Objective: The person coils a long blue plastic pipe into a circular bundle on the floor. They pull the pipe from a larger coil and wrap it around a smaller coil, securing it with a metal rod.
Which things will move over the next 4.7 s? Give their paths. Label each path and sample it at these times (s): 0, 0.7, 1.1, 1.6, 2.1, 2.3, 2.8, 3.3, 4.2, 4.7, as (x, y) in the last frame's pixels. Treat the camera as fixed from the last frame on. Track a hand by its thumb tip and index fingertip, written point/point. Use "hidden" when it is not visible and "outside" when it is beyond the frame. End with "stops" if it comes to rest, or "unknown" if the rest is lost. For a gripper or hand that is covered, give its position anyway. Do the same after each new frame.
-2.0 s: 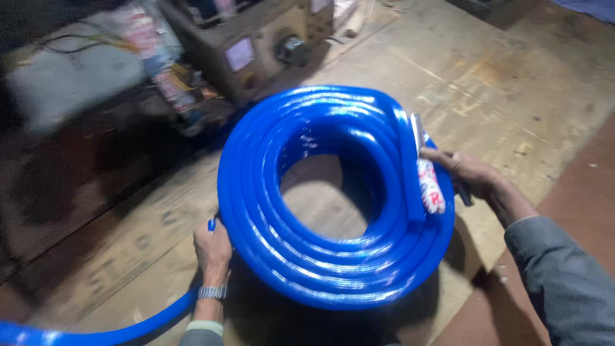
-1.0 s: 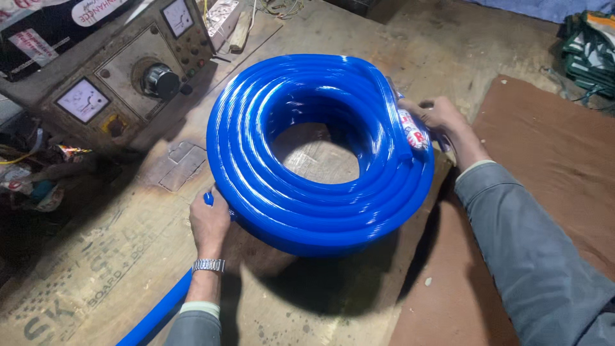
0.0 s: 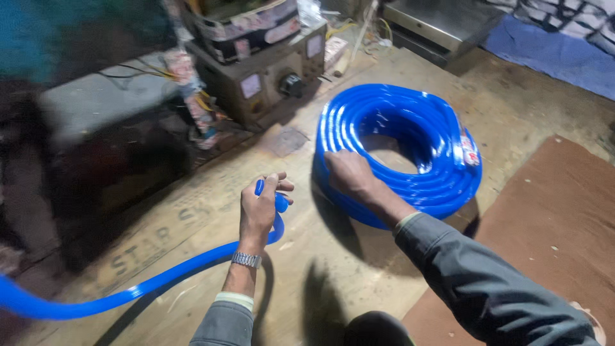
large blue pipe coil: (398, 154) (437, 135) stops
long loose blue pipe: (144, 287) (72, 229) (56, 231) (76, 198) (128, 184) (113, 188) (82, 188) (105, 194) (133, 188) (139, 191)
short silver metal rod: (429, 183) (149, 271) (56, 312) outside outside outside outside outside outside (107, 326)
left hand: (276, 175)/(285, 176) (130, 286)/(127, 310) (35, 335)/outside (17, 311)/(58, 313) (30, 302)/(62, 297) (21, 316)/(69, 302) (24, 301)/(51, 306) (24, 304)/(49, 311) (62, 292)/(80, 304) (89, 281)/(120, 295)
right hand: (337, 171)/(333, 168) (135, 269)/(136, 259) (81, 317)/(94, 314) outside/(6, 282) (17, 223)/outside outside (11, 186)/(12, 181) outside (69, 335)/(69, 305) (162, 310)/(162, 297)

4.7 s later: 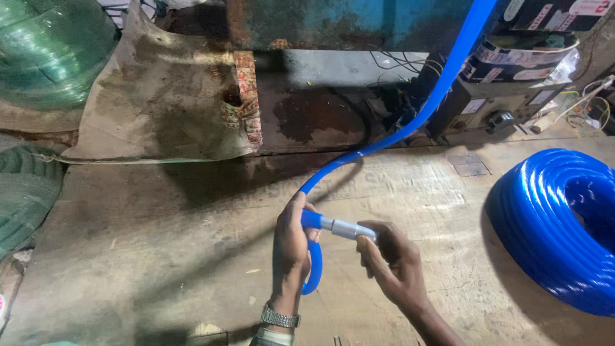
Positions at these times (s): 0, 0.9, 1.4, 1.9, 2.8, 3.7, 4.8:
long loose blue pipe: (365, 152) (354, 158) (358, 159) (354, 158) (341, 165) (345, 162) (380, 228)
short silver metal rod: (348, 229) (415, 215) (423, 221) (460, 233) (386, 213) (413, 208) (413, 208)
left hand: (300, 195)/(313, 215) (373, 222)/(367, 220) (392, 250)/(387, 250) (354, 305)/(342, 289) (357, 300)/(360, 286) (318, 243)/(316, 227) (394, 250)/(401, 253)
right hand: (362, 239)/(357, 231) (433, 205)/(420, 214) (436, 203)/(421, 211) (444, 234)/(446, 235) (390, 230)/(388, 221) (493, 144)/(497, 131) (401, 287)/(395, 279)

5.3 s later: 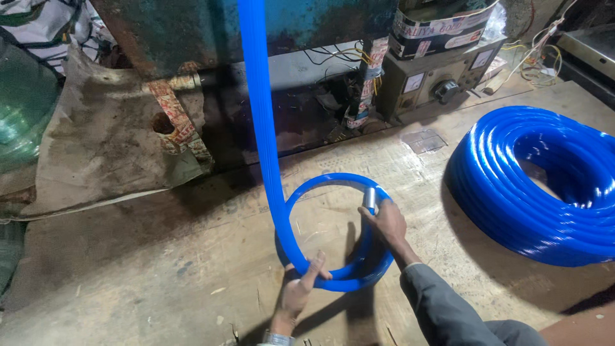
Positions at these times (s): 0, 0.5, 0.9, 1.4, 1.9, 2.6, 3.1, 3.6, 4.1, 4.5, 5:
long loose blue pipe: (288, 235) (282, 241) (284, 240) (280, 242) (274, 248) stops
short silver metal rod: (369, 198) (352, 199) (357, 212) (340, 200) (351, 231) (346, 219) (348, 221) stops
left hand: (324, 254)/(327, 278) (303, 252)/(317, 277) (280, 238)/(287, 264) (297, 255)/(282, 259) (280, 250)/(263, 252) (276, 252)/(265, 257) (276, 255)/(264, 258) (276, 254)/(259, 255) (275, 255)/(250, 257) (276, 254)/(266, 258) (255, 252)/(243, 244)
right hand: (360, 207)/(380, 211) (353, 219)/(361, 202) (356, 234)/(367, 218) (343, 218)/(347, 207) (347, 252)/(364, 240) (348, 240)/(358, 227) (352, 242)/(358, 231) (350, 243)/(361, 231) (351, 241)/(361, 231) (353, 243)/(362, 227) (352, 243)/(363, 235)

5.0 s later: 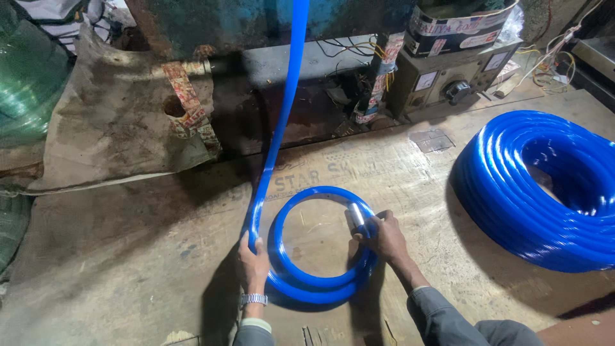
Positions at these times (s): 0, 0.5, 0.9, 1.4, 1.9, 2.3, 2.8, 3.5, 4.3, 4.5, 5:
long loose blue pipe: (276, 238) (276, 236) (275, 233) (274, 224) (270, 224) (275, 222) stops
left hand: (258, 239)/(246, 231) (265, 225)/(253, 216) (269, 219)/(259, 213) (267, 222)/(258, 212) (264, 221)/(257, 213) (271, 222)/(263, 216) (271, 224)/(264, 218) (271, 234)/(264, 229) stops
right hand: (355, 237)/(365, 229) (355, 241)/(365, 227) (354, 231)/(359, 217) (274, 39)/outside (329, 132)/(333, 131) (396, 157)/(398, 151) (416, 181)/(422, 174) (405, 215)/(412, 207) (392, 235)/(399, 228) (392, 239)/(397, 232) (387, 249)/(390, 235)

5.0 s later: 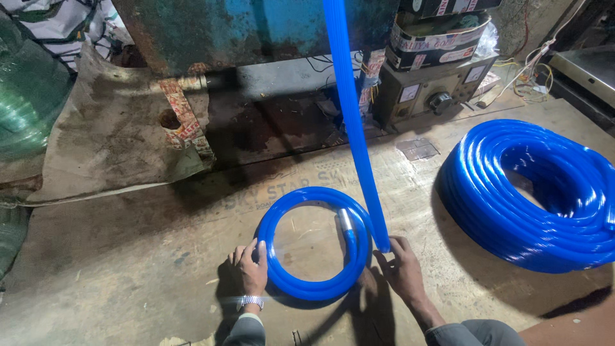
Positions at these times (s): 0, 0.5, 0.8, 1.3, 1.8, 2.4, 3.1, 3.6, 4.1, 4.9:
long loose blue pipe: (267, 229) (267, 229) (268, 232) (269, 243) (269, 243) (269, 241) (268, 242) (275, 244) (274, 247) (268, 247)
left hand: (263, 243)/(257, 239) (261, 242)/(256, 237) (253, 231)/(250, 234) (360, 246)/(355, 229) (351, 272)/(351, 268) (329, 277)/(336, 281) (323, 280)/(329, 287) (315, 280)/(327, 294) (310, 289)/(317, 292) (270, 264)/(272, 263)
right hand: (376, 253)/(378, 240) (376, 266)/(374, 245) (362, 268)/(372, 241) (368, 273)/(372, 240) (386, 238)/(383, 236) (377, 241)/(382, 236) (377, 248)/(384, 240) (369, 253)/(379, 241) (368, 257)/(377, 242) (344, 315)/(330, 304)

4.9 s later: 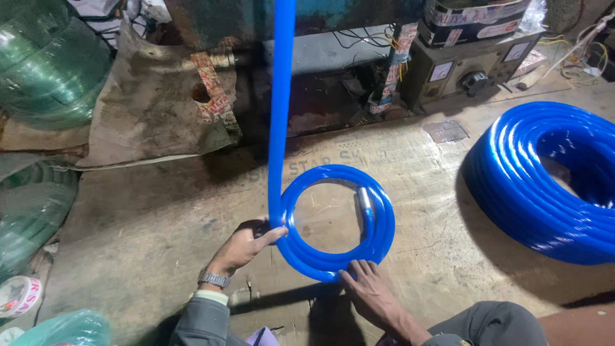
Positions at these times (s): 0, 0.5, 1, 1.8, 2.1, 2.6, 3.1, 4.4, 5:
left hand: (286, 228)/(288, 229) (277, 225)/(284, 230) (273, 221)/(279, 230) (272, 222)/(270, 233) (272, 222)/(267, 224) (275, 223)/(268, 220) (276, 223)/(267, 216) (276, 221)/(265, 207) (275, 219)/(267, 208)
right hand: (354, 285)/(342, 275) (354, 282)/(343, 271) (349, 290)/(336, 270) (341, 292)/(323, 272) (343, 292)/(325, 270) (342, 287)/(322, 272) (338, 290)/(321, 273) (340, 281)/(324, 263) (302, 92)/(307, 65)

